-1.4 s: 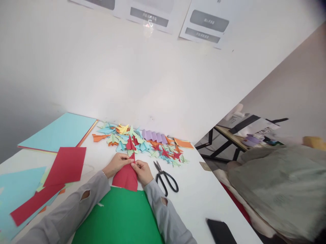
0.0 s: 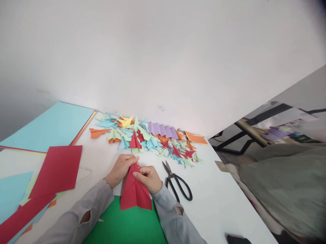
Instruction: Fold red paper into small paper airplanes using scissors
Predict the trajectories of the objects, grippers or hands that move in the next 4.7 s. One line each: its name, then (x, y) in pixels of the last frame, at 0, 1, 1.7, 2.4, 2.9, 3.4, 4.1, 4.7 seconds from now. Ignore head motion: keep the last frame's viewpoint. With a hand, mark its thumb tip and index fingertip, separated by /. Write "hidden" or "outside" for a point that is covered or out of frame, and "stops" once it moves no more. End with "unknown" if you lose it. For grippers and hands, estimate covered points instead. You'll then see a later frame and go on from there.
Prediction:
partly folded red paper airplane: (135, 190) (130, 176) (135, 188) (138, 181) (143, 178) (137, 188) stops
left hand: (140, 157)/(139, 167) (129, 147)/(125, 153) (137, 155)/(128, 165) (144, 163)/(137, 170) (142, 165)/(133, 174) (147, 172)/(139, 181) (145, 176)/(143, 178) (144, 179)/(139, 184)
right hand: (133, 172)/(138, 183) (139, 171)/(149, 184) (132, 174)/(136, 182) (148, 157)/(147, 168) (151, 155)/(152, 161) (141, 162)/(144, 171) (138, 167)/(140, 168) (147, 156)/(147, 169)

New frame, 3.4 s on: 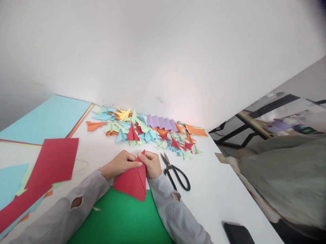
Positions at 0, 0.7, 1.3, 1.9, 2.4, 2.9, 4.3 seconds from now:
partly folded red paper airplane: (134, 179) (134, 179) (132, 179) (132, 179) (131, 178) (130, 180) (134, 148)
left hand: (143, 163)/(135, 171) (142, 167)/(140, 169) (141, 170)/(136, 174) (140, 167)/(134, 172) (143, 164)/(137, 170) (142, 162)/(132, 168) (129, 148)/(134, 145)
right hand: (138, 154)/(141, 162) (135, 158)/(137, 159) (144, 147)/(145, 161) (142, 149)/(143, 160) (143, 148)/(141, 157) (136, 155)/(141, 161) (143, 152)/(142, 147)

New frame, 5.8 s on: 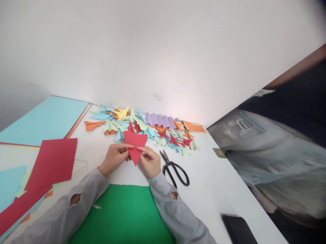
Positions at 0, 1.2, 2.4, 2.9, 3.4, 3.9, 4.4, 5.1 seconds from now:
right hand: (138, 154)/(136, 148) (140, 146)/(141, 150) (138, 148)/(147, 137) (138, 149)/(140, 155) stops

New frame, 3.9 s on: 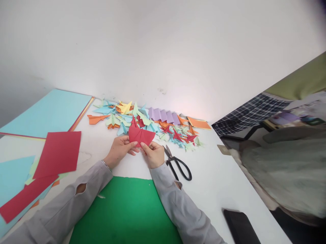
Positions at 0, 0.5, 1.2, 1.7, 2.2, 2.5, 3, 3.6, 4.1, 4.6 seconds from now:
left hand: (141, 142)/(137, 142) (142, 145)/(138, 142) (142, 145)/(138, 143) (141, 142)/(139, 142) (142, 145)/(139, 143) (142, 145)/(139, 144) (144, 147)/(139, 144) (144, 148)/(136, 147) (139, 141)/(138, 143) (141, 145)/(136, 145)
right hand: (141, 142)/(145, 150) (141, 142)/(146, 151) (141, 142)/(145, 150) (143, 141)/(145, 148) (139, 143)/(139, 152) (140, 143)/(139, 152) (141, 142)/(143, 156) (140, 143)/(145, 158) (145, 139)/(143, 153) (139, 145)/(142, 157)

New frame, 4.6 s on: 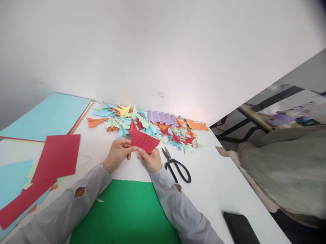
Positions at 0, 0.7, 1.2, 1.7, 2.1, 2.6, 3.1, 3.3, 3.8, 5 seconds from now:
partly folded red paper airplane: (145, 142) (146, 140) (145, 142) (139, 136) (141, 141) (139, 143) (139, 144) (140, 144) (144, 144) (141, 147)
left hand: (140, 147)/(135, 148) (138, 145)/(135, 136) (135, 145)/(139, 146) (133, 139)/(130, 140) (132, 139)/(132, 142) (133, 141)/(131, 140) (135, 142)/(135, 142) (134, 141)/(135, 140) (138, 148)/(140, 141) (135, 142)/(135, 144)
right hand: (138, 148)/(141, 159) (141, 144)/(141, 154) (142, 145)/(139, 157) (146, 142)/(147, 141) (144, 144)/(145, 143) (143, 145)/(144, 144) (143, 145)/(143, 144) (143, 146)/(144, 143) (146, 145)/(146, 145) (140, 145)/(138, 146)

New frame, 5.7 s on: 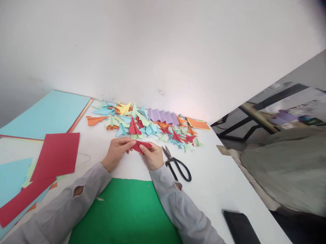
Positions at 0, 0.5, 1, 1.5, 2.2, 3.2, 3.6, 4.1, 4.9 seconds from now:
partly folded red paper airplane: (141, 147) (139, 149) (139, 152) (138, 154) (139, 153) (136, 153) (136, 155) (140, 151) (139, 154)
left hand: (137, 141)/(137, 143) (138, 144)/(138, 145) (139, 145)/(137, 147) (140, 147)/(137, 150) (140, 147)/(139, 145) (139, 144)/(136, 144) (138, 143)/(136, 146) (140, 145)/(139, 149) (141, 148)/(138, 150)
right hand: (139, 144)/(139, 144) (140, 145)/(140, 145) (141, 145)/(140, 148) (137, 148)/(138, 150) (139, 147)/(138, 148) (140, 146)/(139, 149) (138, 147)/(138, 150) (141, 145)/(140, 144) (139, 147)/(140, 147)

